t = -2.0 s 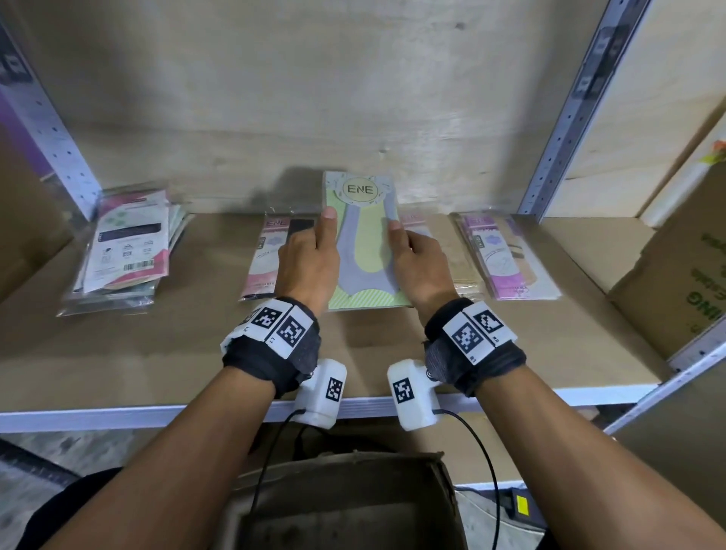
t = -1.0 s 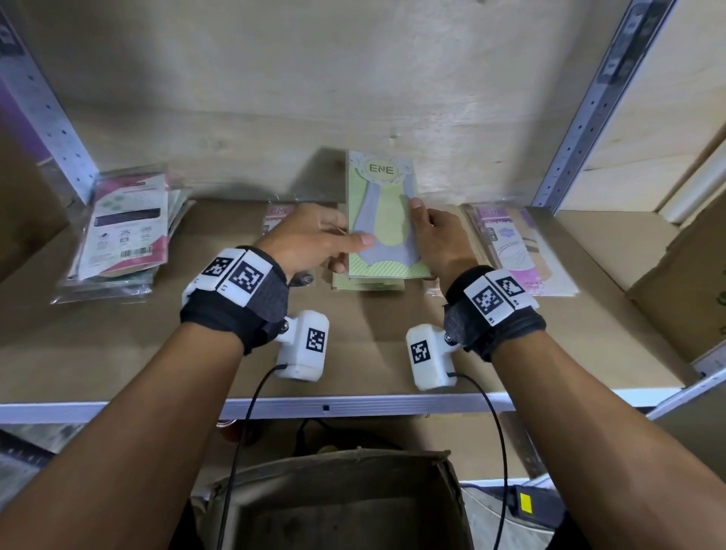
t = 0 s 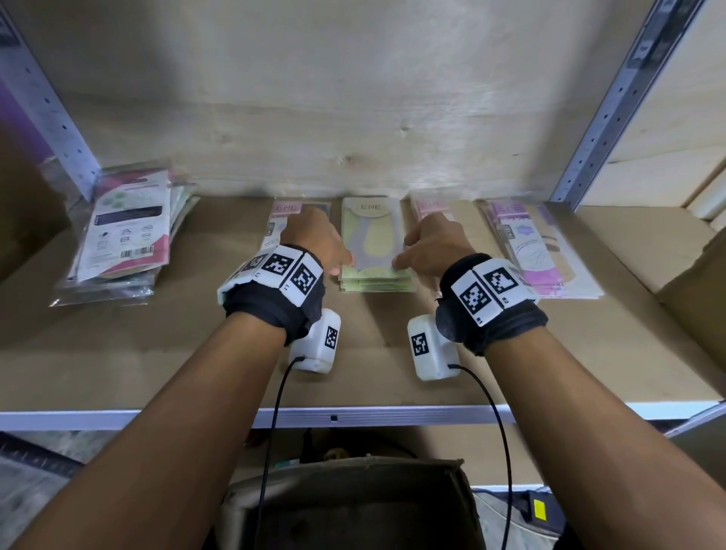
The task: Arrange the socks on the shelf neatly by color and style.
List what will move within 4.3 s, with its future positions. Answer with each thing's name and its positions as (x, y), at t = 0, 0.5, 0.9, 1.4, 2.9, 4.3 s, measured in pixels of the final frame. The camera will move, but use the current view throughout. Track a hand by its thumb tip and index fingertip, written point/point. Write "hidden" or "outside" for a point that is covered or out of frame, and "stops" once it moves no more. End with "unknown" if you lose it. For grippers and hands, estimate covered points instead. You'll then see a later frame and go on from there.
beige stocking pack with pink label: (127, 223) (127, 223) (127, 223) (121, 223) (203, 207) (382, 251)
left hand: (353, 254)/(342, 255) (360, 258)/(346, 256) (322, 226)/(315, 230) (135, 213)/(141, 217) (197, 181)/(215, 204) (280, 160)/(294, 180)
right hand: (391, 262)/(410, 240) (391, 267)/(411, 245) (370, 242)/(375, 233) (237, 250)/(237, 251) (296, 267)/(295, 248) (413, 215)/(423, 247)

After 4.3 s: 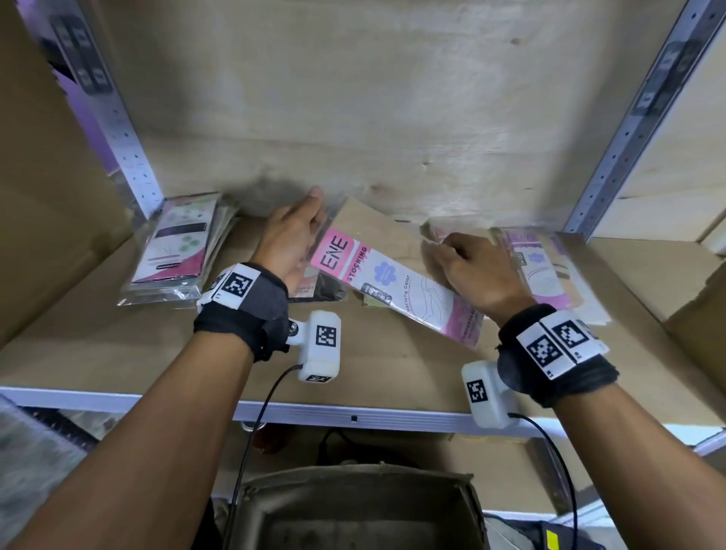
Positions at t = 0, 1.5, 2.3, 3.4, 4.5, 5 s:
beige stocking pack with pink label: (403, 270) (398, 241) (481, 243) (467, 249) stops
black stocking pack with pink label: (178, 238) (178, 238) (178, 238) (178, 238) (178, 244) (220, 222)
left hand: (319, 190)/(329, 206) (388, 258)/(387, 261) (461, 279)/(457, 259) (361, 235)/(363, 232) (152, 266)/(150, 264) (221, 196)/(229, 222)
right hand: (431, 240)/(439, 268) (436, 261)/(430, 258) (509, 271)/(518, 258) (459, 256)/(456, 250) (196, 277)/(206, 278) (277, 271)/(272, 256)

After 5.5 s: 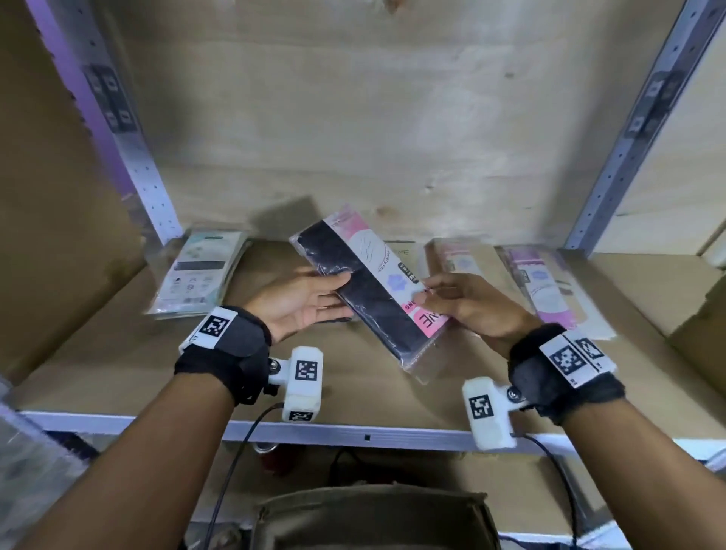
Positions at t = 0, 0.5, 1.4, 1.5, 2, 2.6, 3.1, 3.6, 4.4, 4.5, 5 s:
black stocking pack with pink label: (372, 286) (420, 304) (425, 290) (410, 307) (409, 294) (419, 290) (423, 280) (397, 267) (323, 278) (321, 278) (331, 309)
left hand: (352, 277)/(358, 272) (358, 254)/(361, 257) (377, 237)/(377, 245) (354, 225)/(348, 228) (329, 247)/(333, 258) (365, 230)/(377, 248) (314, 223)/(358, 234) (408, 299)/(406, 292) (304, 305)/(300, 301) (303, 305)/(302, 302) (281, 282)/(279, 287)
right hand: (415, 298)/(414, 296) (469, 305)/(458, 300) (447, 296)/(433, 289) (438, 308)/(424, 302) (476, 266)/(462, 276) (497, 262)/(480, 279) (498, 268)/(479, 285) (448, 278)/(442, 273) (346, 297)/(361, 296) (346, 300)/(362, 293) (345, 285)/(357, 283)

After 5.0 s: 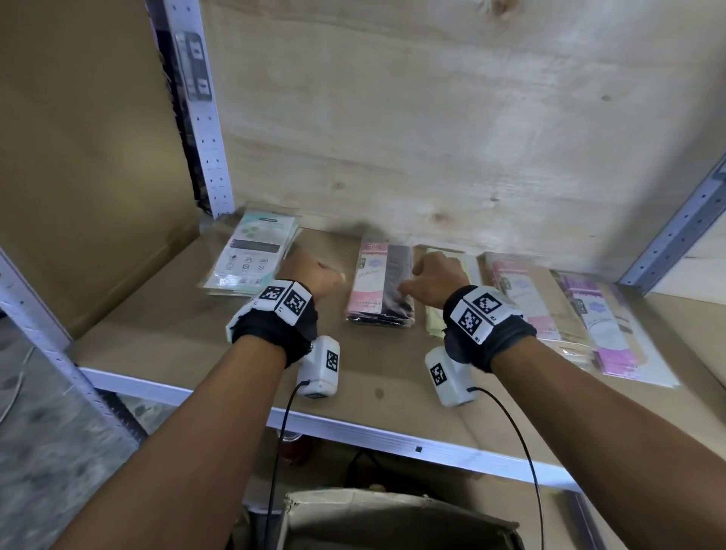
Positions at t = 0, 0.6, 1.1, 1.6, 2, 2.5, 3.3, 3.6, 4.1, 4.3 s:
fishnet stocking pack with blue label: (252, 252) (255, 253) (280, 268) (352, 255) (441, 278) (462, 288) (455, 286) (448, 286) (464, 263) (458, 271)
left hand: (338, 276)/(333, 280) (240, 263)/(232, 242) (260, 251)/(253, 261) (346, 252)/(348, 248) (430, 272)/(425, 269) (392, 229)/(398, 259) (385, 221)/(400, 255) (389, 221)/(403, 246) (371, 211)/(416, 246) (453, 273)/(447, 284)
right hand: (402, 288)/(415, 288) (278, 273)/(280, 273) (303, 278)/(308, 273) (399, 298)/(403, 276) (506, 292)/(491, 291) (538, 290)/(523, 293) (531, 296)/(510, 297) (522, 298)/(502, 300) (522, 295)/(523, 297) (490, 310)/(498, 306)

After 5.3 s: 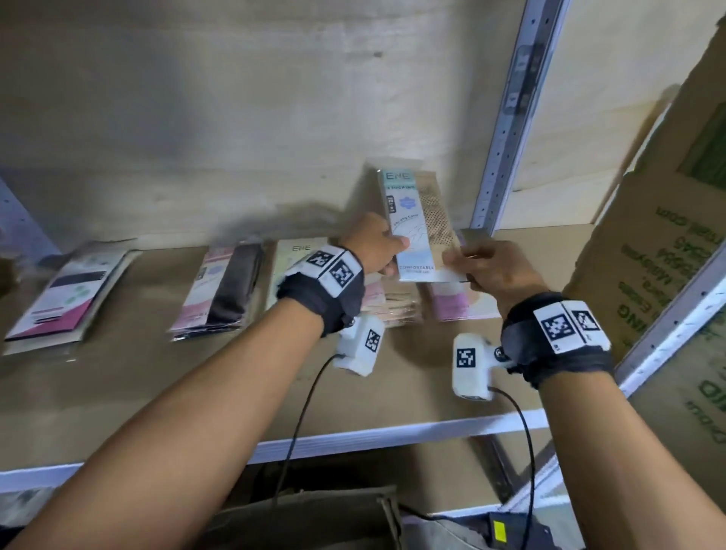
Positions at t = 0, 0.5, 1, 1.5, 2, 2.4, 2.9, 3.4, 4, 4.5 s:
fishnet stocking pack with blue label: (419, 225) (455, 268) (457, 270) (446, 269) stops
black stocking pack with pink label: (68, 291) (68, 291) (68, 291) (68, 291) (94, 286) (96, 285) (129, 306) (163, 276) (271, 255) (290, 308)
right hand: (442, 254)/(452, 259) (480, 289)/(493, 288) (480, 291)/(494, 287) (417, 241)/(411, 242) (184, 295)/(181, 300) (88, 309)/(71, 313) (112, 329)/(131, 301) (167, 306)/(155, 294) (280, 263)/(287, 280) (301, 282)/(294, 297)

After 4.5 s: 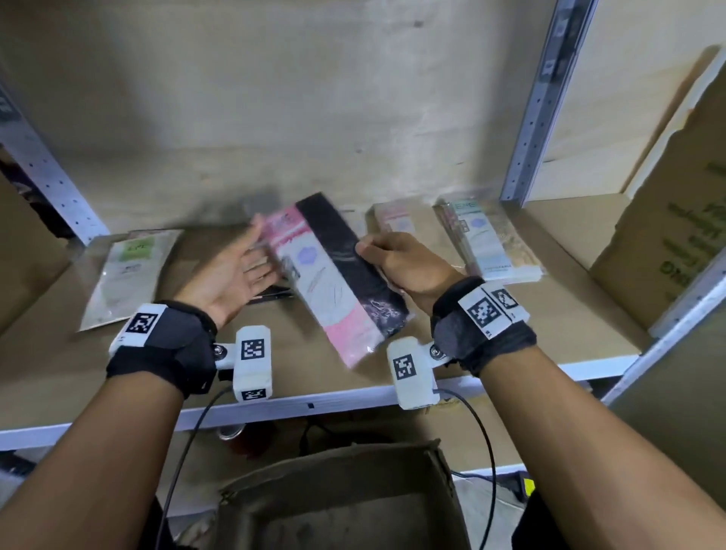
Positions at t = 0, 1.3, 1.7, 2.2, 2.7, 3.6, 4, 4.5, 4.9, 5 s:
black stocking pack with pink label: (335, 278) (331, 253) (323, 252) (325, 254) (326, 233) (292, 226) (260, 243) (255, 255) (250, 259) (250, 259)
left hand: (262, 219)/(276, 232) (230, 211)/(243, 247) (226, 219)/(246, 247) (225, 211)/(254, 234) (341, 235)/(336, 238) (283, 272)/(284, 254) (248, 271)/(238, 263) (247, 280)/(235, 276) (201, 252)/(184, 258) (169, 253)/(152, 260)
right hand: (359, 246)/(352, 260) (419, 209)/(409, 238) (407, 207)/(393, 236) (407, 216)/(392, 245) (416, 229)/(389, 247) (322, 262)/(330, 269) (279, 264)/(300, 266) (274, 278)/(294, 274) (260, 248)/(273, 234) (237, 242)/(242, 237)

